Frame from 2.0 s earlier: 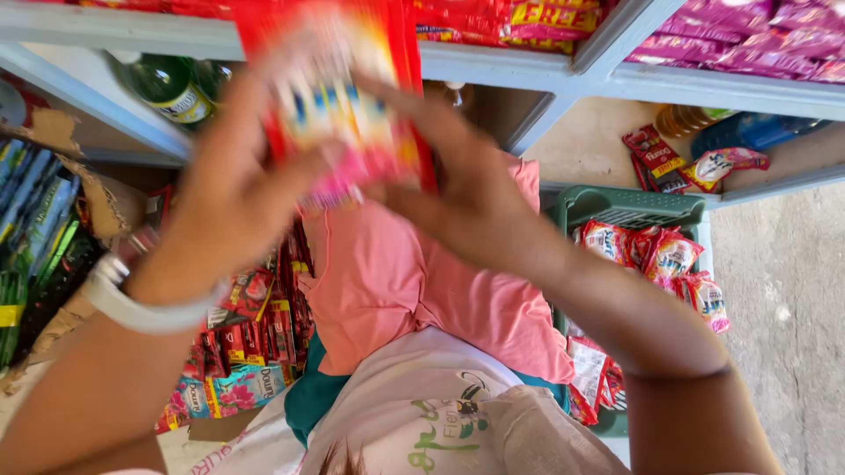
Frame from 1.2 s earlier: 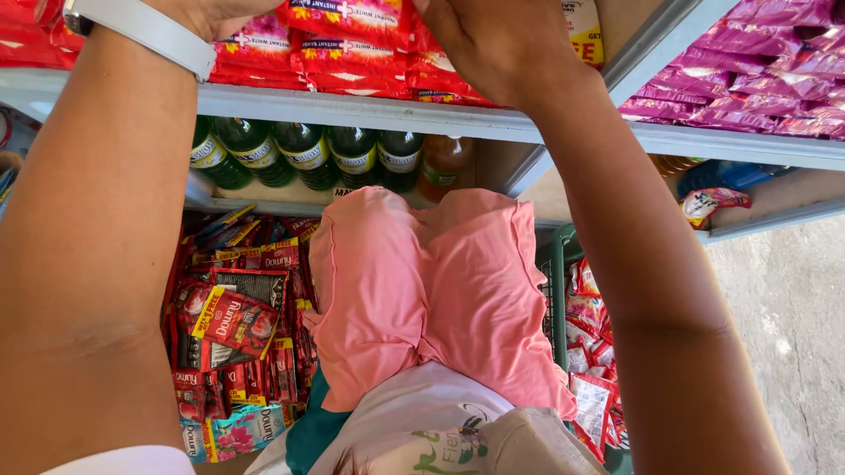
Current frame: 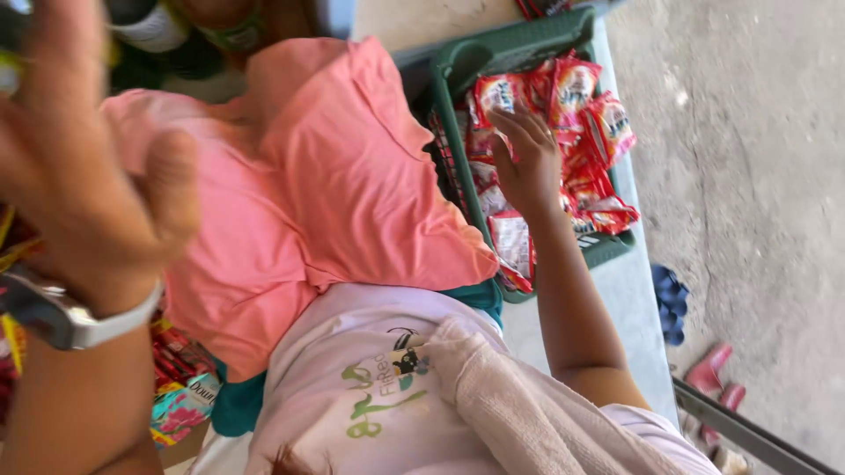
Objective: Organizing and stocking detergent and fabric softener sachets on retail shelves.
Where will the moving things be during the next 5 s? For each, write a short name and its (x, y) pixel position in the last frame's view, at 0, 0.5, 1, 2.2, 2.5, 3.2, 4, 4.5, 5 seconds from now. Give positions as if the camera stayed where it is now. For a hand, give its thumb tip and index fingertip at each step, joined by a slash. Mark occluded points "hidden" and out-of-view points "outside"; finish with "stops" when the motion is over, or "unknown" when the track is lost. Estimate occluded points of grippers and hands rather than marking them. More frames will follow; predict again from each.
red Surf detergent sachet strip: (496, 98) (495, 78) (486, 82) (265, 204) (143, 265) (140, 283) (132, 270) (208, 343) (256, 237)
left hand: (151, 141)/(67, 39) (428, 216)/(439, 182) (400, 216)/(405, 193) (298, 246)/(277, 196) outside/(39, 153) (124, 334)/(59, 325) (242, 289)/(138, 184) (142, 327)/(153, 307) (236, 302)/(139, 273)
right hand: (492, 142)/(488, 119) (479, 129)/(486, 97) (487, 114)/(487, 83) (345, 272)/(357, 189) (260, 321)/(257, 278) (249, 254)/(281, 223) (130, 209)/(147, 197) (271, 178)/(227, 219) (271, 205)/(223, 178)

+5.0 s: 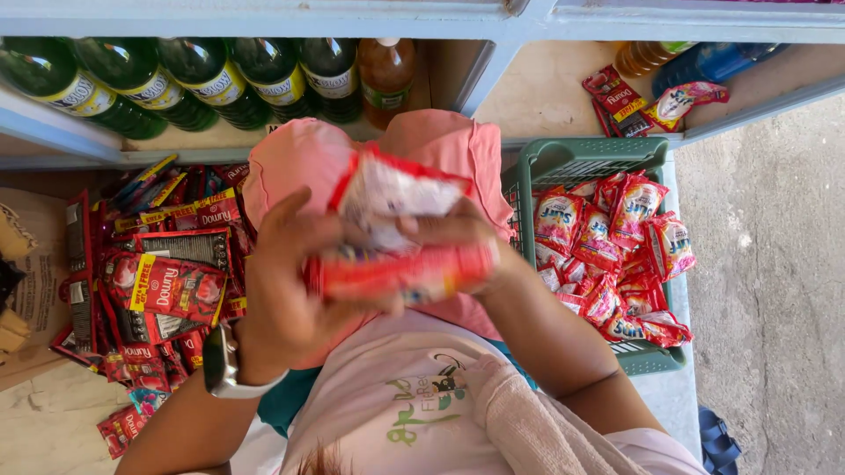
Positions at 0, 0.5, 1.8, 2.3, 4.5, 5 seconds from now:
red Surf detergent sachet strip: (400, 237) (385, 225) (383, 210) (382, 220) hidden hidden
left hand: (370, 282)/(335, 234) (385, 239)/(337, 136) (385, 222)/(355, 128) (376, 234)/(350, 152) unknown
right hand: (413, 218)/(378, 192) (406, 190)/(361, 184) (422, 188)/(371, 179) (408, 188)/(374, 183) (363, 110)/(361, 51) outside

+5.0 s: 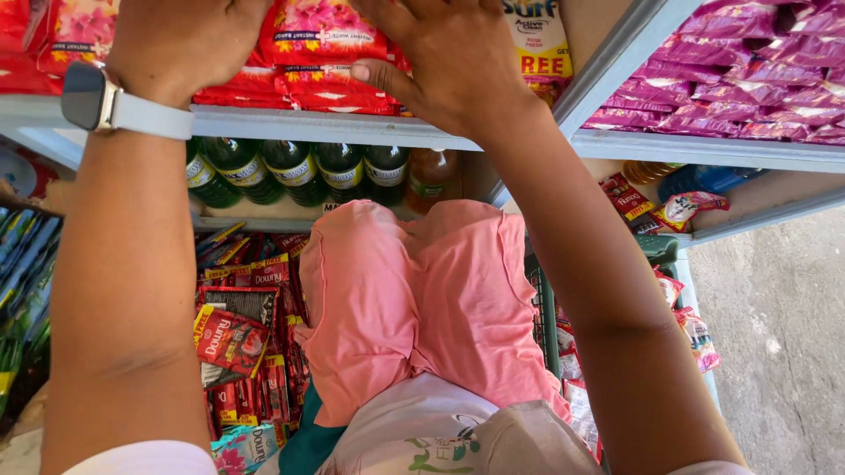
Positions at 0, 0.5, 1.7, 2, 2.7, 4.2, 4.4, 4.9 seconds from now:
red Surf detergent sachet strip: hidden hidden (593, 266) (522, 282) (370, 254) (411, 269) (397, 288) (392, 317)
right hand: (357, 66)/outside (472, 175)/(474, 125) (620, 274)/(618, 269) (551, 363)/(542, 342) (410, 324)/(399, 311) (428, 280)/(401, 265) (410, 307)/(393, 285) (411, 357)/(389, 321)

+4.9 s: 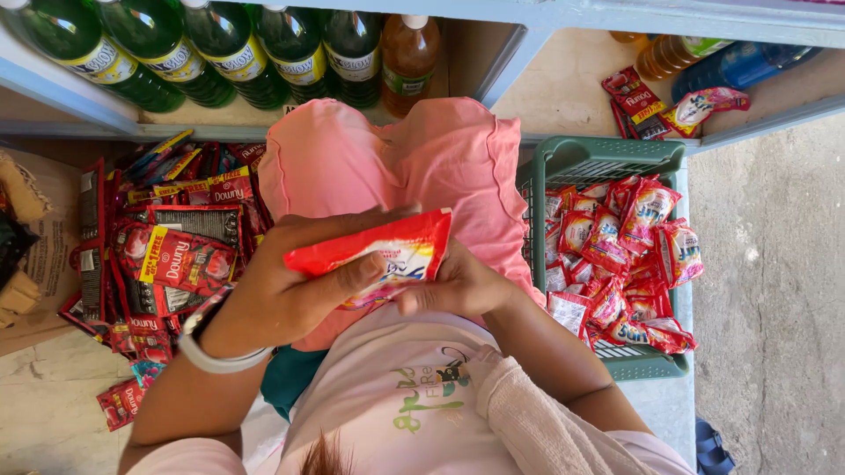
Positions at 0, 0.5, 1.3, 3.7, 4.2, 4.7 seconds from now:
red Surf detergent sachet strip: (376, 260) (337, 212) (390, 222) outside hidden hidden
left hand: (376, 267)/(395, 223) (317, 112)/(340, 112) (401, 327)/(419, 256) outside unknown
right hand: (400, 303)/(374, 261) (376, 293)/(341, 268) (415, 222)/(382, 207) unknown

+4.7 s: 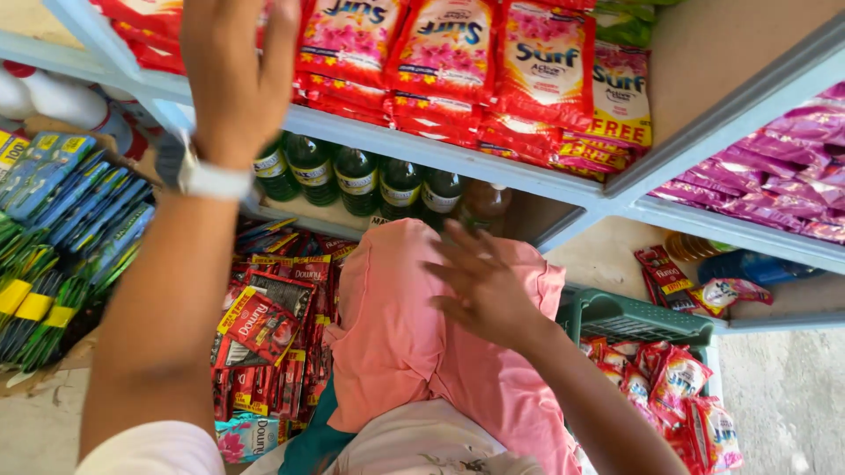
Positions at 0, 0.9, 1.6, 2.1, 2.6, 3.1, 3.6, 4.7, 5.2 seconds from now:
red Surf detergent sachet strip: hidden hidden (644, 355) (774, 363) (495, 326) (466, 302) (476, 306) (414, 327) (411, 332)
right hand: (436, 303)/(429, 268) (624, 357)/(639, 342) (660, 368)/(663, 369) (828, 425)/(815, 421) (548, 283)/(546, 279) (491, 339)/(497, 323) (495, 330)/(540, 321) (416, 383)/(395, 351) (430, 406)/(401, 355)

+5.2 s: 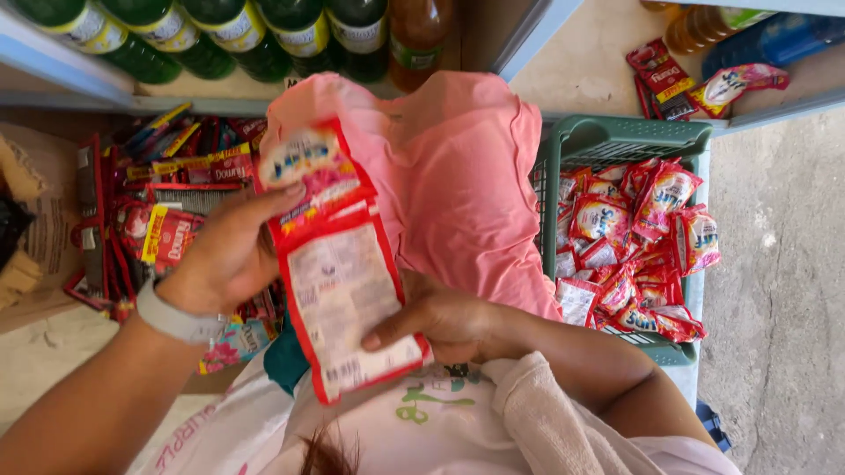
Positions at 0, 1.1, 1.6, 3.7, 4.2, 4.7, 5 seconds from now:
red Surf detergent sachet strip: (333, 257) (354, 243) (352, 196) outside outside outside outside
left hand: (299, 184)/(329, 173) (322, 227)/(373, 206) (320, 162)/(322, 99) outside outside outside outside
right hand: (368, 340)/(330, 285) (389, 266)/(362, 225) (380, 256)/(372, 206) outside outside outside (521, 29)/outside

